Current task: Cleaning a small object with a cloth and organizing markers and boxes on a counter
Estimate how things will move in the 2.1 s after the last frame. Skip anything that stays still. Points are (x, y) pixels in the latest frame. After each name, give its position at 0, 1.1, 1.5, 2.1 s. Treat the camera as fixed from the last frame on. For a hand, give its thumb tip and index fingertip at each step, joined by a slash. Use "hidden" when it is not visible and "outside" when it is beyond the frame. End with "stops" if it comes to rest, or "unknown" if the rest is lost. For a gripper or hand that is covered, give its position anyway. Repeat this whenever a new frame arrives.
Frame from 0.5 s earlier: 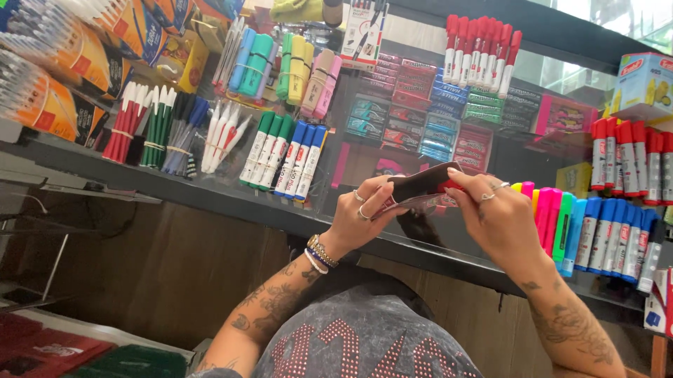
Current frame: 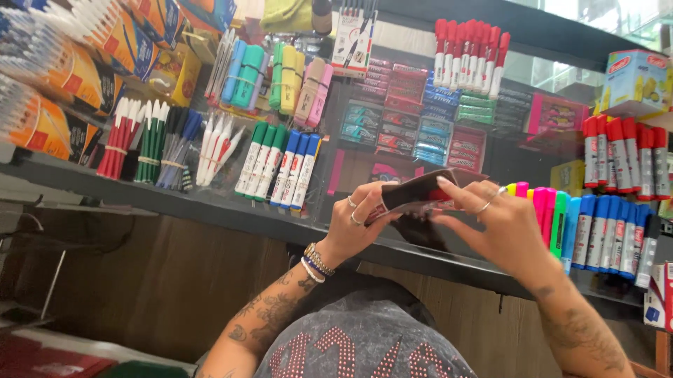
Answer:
open marker box: (416, 196) (407, 183) (407, 188) (403, 188)
red and white marker: hidden (519, 135) (464, 170) (433, 190)
left hand: (396, 212)/(379, 187) (392, 208)/(368, 175) stops
right hand: (445, 209)/(446, 176) (484, 153)/(539, 101) (454, 183)/(476, 176) (439, 199)/(430, 183)

